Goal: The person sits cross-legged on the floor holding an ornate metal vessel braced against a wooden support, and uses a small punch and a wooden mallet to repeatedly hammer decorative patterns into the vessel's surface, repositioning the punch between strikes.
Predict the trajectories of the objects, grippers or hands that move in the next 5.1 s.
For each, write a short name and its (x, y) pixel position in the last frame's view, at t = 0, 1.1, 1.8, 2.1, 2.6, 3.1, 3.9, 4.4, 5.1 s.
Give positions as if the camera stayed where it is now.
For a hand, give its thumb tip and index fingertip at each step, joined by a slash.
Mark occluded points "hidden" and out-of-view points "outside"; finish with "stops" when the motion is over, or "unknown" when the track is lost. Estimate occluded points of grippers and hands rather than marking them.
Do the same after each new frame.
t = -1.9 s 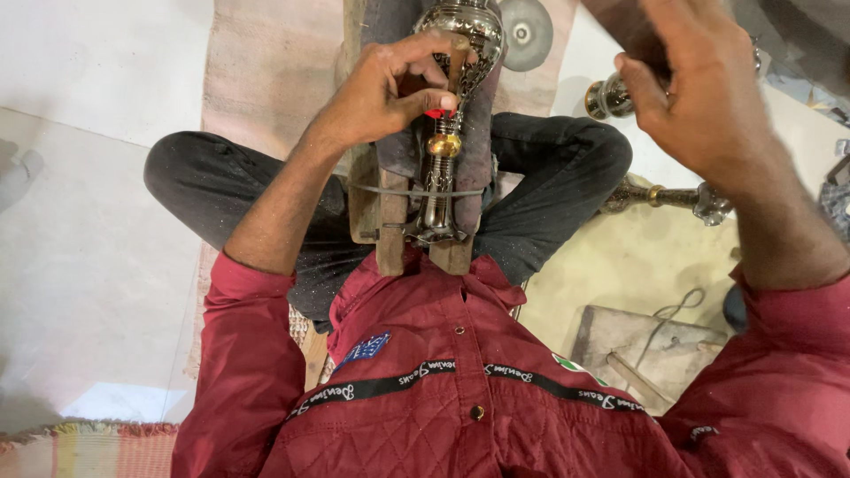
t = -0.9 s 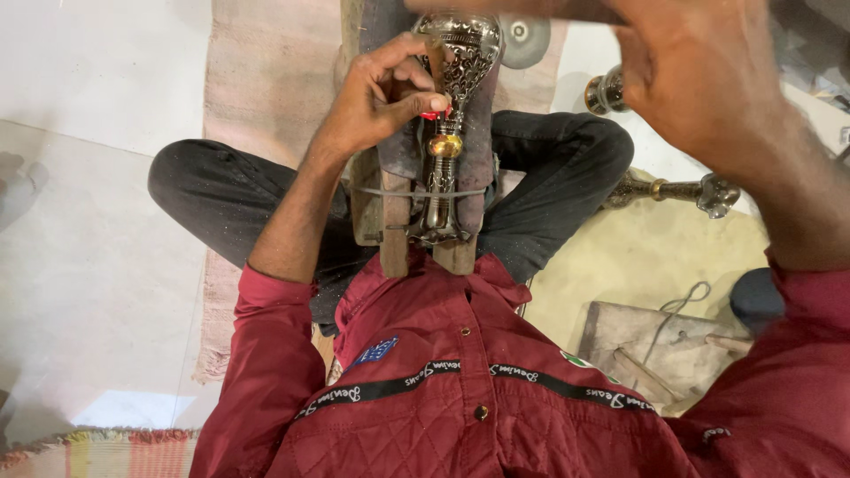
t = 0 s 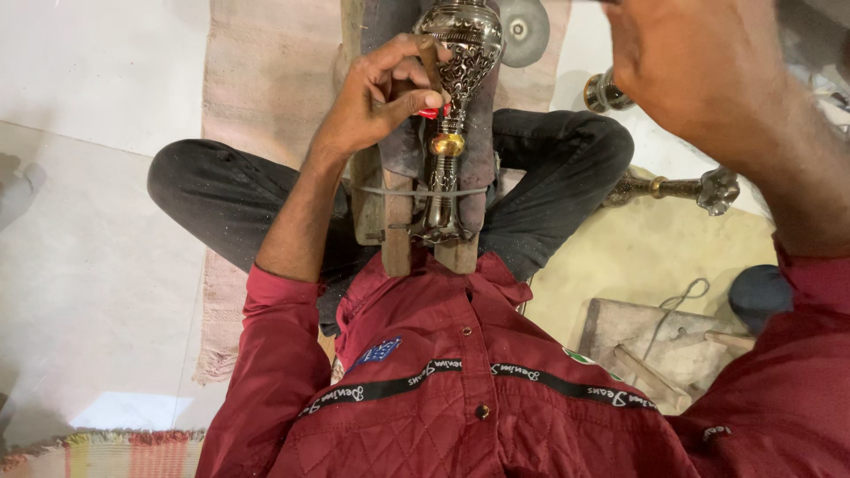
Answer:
small punch with red-wrapped tip: (433, 76) (426, 84) (457, 75) (483, 85) (474, 94) (475, 80) (346, 78) (349, 89) (482, 74)
wooden stick mallet: (604, 3) (481, 6) (528, 50) (527, 58) (553, 88) (582, 55) outside outside (522, 6)
ornate metal vase with gold ring: (450, 123) (450, 123) (450, 123) (450, 123) (450, 123) (450, 123) (434, 109) (435, 113) (435, 120)
left hand: (437, 100)/(442, 48) (425, 103)/(420, 80) (444, 96)/(450, 74) (458, 108)/(489, 67) (455, 114)/(492, 73) (443, 98)/(488, 56) (365, 97)/(346, 58) (371, 106)/(350, 67) (466, 102)/(494, 60)
right hand: (625, 48)/(619, 13) (618, 44)/outside (551, 99)/(564, 33) (554, 118)/(568, 57) (591, 127)/(613, 72) (608, 110)/(635, 53) outside unknown

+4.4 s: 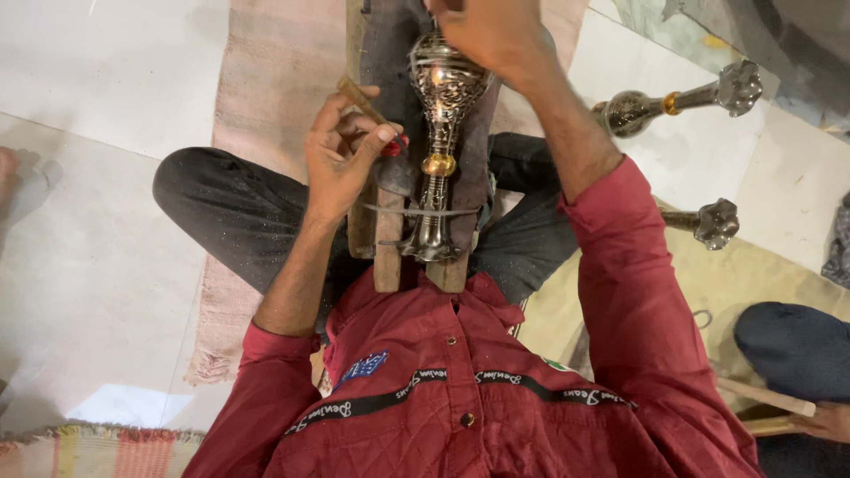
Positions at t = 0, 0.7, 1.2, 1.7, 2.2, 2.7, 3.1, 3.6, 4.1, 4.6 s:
small punch with red-wrapped tip: (368, 110) (491, 105) (504, 117) (501, 114) (481, 107) (477, 106) (481, 107) (482, 109) (473, 83) (480, 90)
wooden stick mallet: (525, 32) (533, 45) (536, 108) (568, 113) (536, 118) (553, 109) (646, 85) (642, 109) (565, 104) (555, 99)
left hand: (387, 127)/(371, 90) (475, 129)/(503, 94) (475, 133)/(518, 102) (471, 132)/(513, 97) (462, 130)/(496, 86) (460, 130)/(489, 86) (465, 131)/(494, 84) (468, 133)/(496, 83) (463, 110)/(488, 62) (469, 118)/(489, 57)

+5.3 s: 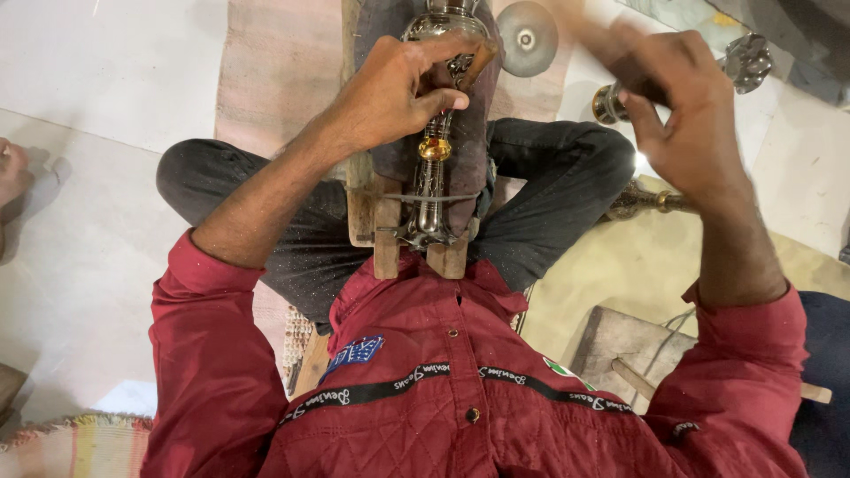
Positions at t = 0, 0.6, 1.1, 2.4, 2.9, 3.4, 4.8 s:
small punch with red-wrapped tip: (474, 70) (479, 73) (481, 75) (474, 74) (420, 143) (428, 183) (476, 101)
wooden stick mallet: (614, 50) (636, 56) (581, 61) (563, 61) (519, 62) hidden (577, 101)
ornate metal vase with gold ring: (437, 127) (437, 127) (437, 127) (437, 127) (437, 114) hidden (434, 150)
left hand: (464, 99)/(482, 39) (465, 101)/(489, 42) (464, 108)/(487, 51) (461, 93)/(482, 42) (433, 163)/(421, 114) (439, 198)/(430, 159) (464, 123)/(478, 90)
right hand: (623, 97)/(622, 34) (630, 103)/(624, 41) (624, 102)/(634, 42) (599, 121)/(598, 64) (500, 10)/(509, 8) unknown

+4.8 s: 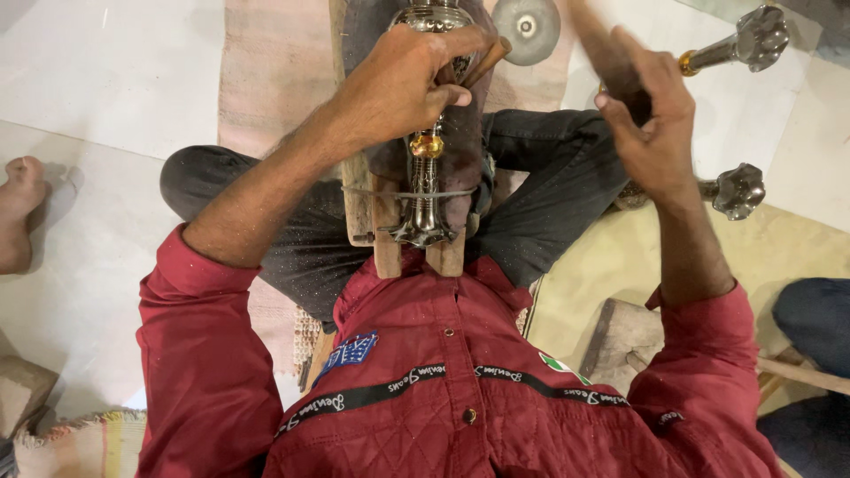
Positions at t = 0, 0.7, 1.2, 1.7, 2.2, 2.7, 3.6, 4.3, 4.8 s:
wooden stick mallet: (608, 60) (636, 54) (579, 75) (642, 58) (582, 71) (565, 65) (631, 41) (576, 55) (642, 43)
left hand: (470, 94)/(485, 52) (466, 95)/(491, 53) (468, 99)/(490, 61) (470, 95)/(505, 56) (468, 91)/(501, 35) (460, 90)/(483, 33) (463, 98)/(484, 41) (457, 103)/(483, 49) (455, 104)/(484, 55)
right hand: (600, 98)/(616, 36) (603, 106)/(628, 50) (600, 110)/(614, 61) (603, 111)/(630, 59) (583, 125)/(601, 68) (610, 99)/(599, 44) (617, 84)/(640, 7) (622, 87)/(614, 36) (620, 81)/(630, 27)

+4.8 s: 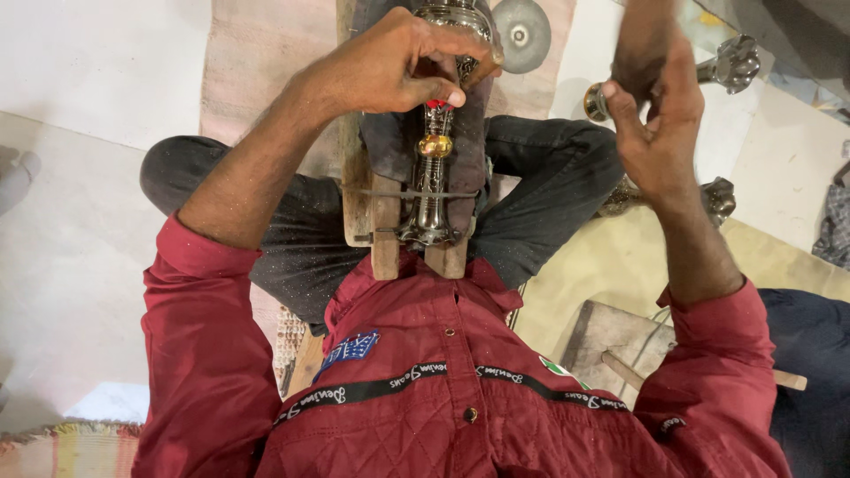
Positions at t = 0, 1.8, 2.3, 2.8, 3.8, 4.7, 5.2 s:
small punch with red-wrapped tip: (479, 73) (388, 150) (395, 96) (453, 5) (496, 83) (486, 68) (492, 76)
wooden stick mallet: (641, 50) hidden hidden hidden (586, 70) (528, 89) (653, 56)
ornate metal vase with gold ring: (437, 123) hidden hidden (429, 96) stops
left hand: (457, 97)/(489, 50) (409, 162)/(381, 130) (416, 107)/(395, 59) (448, 40)/outside (467, 98)/(516, 58) (459, 91)/(508, 44) (460, 97)/(507, 54)

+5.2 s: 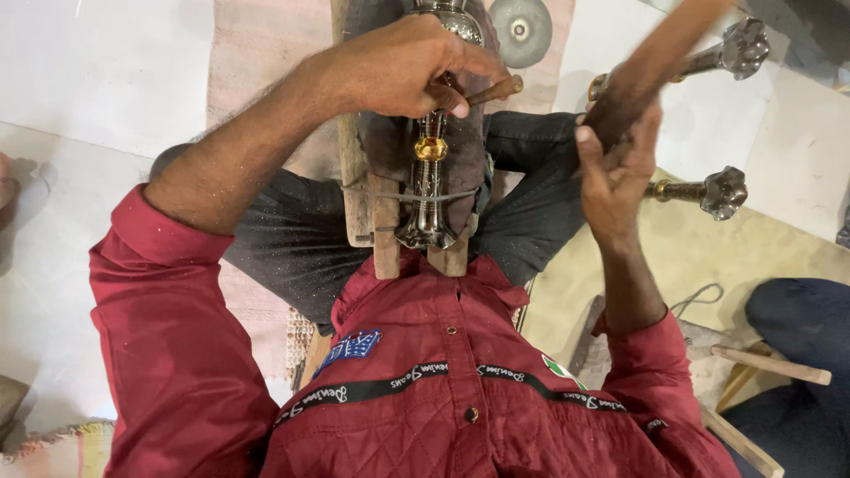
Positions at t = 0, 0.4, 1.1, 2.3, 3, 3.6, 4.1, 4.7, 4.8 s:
small punch with red-wrapped tip: (490, 93) (490, 88) (473, 19) (498, 17) (489, 23) (489, 30) stops
wooden stick mallet: (645, 72) (661, 73) (544, 64) outside outside (547, 12) (576, 1) (549, 12) (604, 3)
left hand: (460, 112)/(505, 72) (460, 105)/(505, 64) (468, 53)/outside (481, 54)/(492, 16) (475, 59)/(484, 26) (470, 60)/(489, 27) (471, 64)/(489, 19) (466, 73)/(480, 24) (465, 69)/(480, 25)
right hand: (580, 132)/(620, 83) (590, 132)/(642, 86) (550, 129)/(574, 58) (553, 24)/(561, 13) (553, 38)/(568, 23) (562, 42)/(574, 27) (573, 41)/(587, 24) stops

